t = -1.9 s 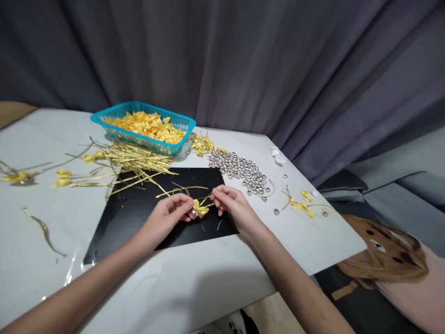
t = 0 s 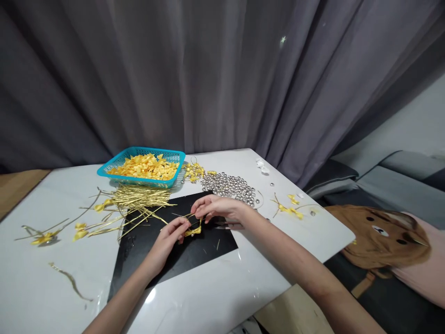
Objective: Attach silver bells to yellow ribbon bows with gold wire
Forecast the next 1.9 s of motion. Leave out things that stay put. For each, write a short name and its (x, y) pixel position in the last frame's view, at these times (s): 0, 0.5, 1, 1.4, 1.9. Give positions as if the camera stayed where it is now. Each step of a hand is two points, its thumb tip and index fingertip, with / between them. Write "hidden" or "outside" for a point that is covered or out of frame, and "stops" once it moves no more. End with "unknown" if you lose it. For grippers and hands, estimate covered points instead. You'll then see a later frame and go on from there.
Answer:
yellow ribbon bow with silver bell and gold wire: (193, 230) (191, 172) hidden hidden hidden
left hand: (192, 223)/(190, 227) (185, 216)/(187, 220) stops
right hand: (194, 218)/(192, 214) (186, 167)/(186, 169) (201, 165)/(203, 164) (198, 169)/(200, 167) (197, 173)/(198, 170)

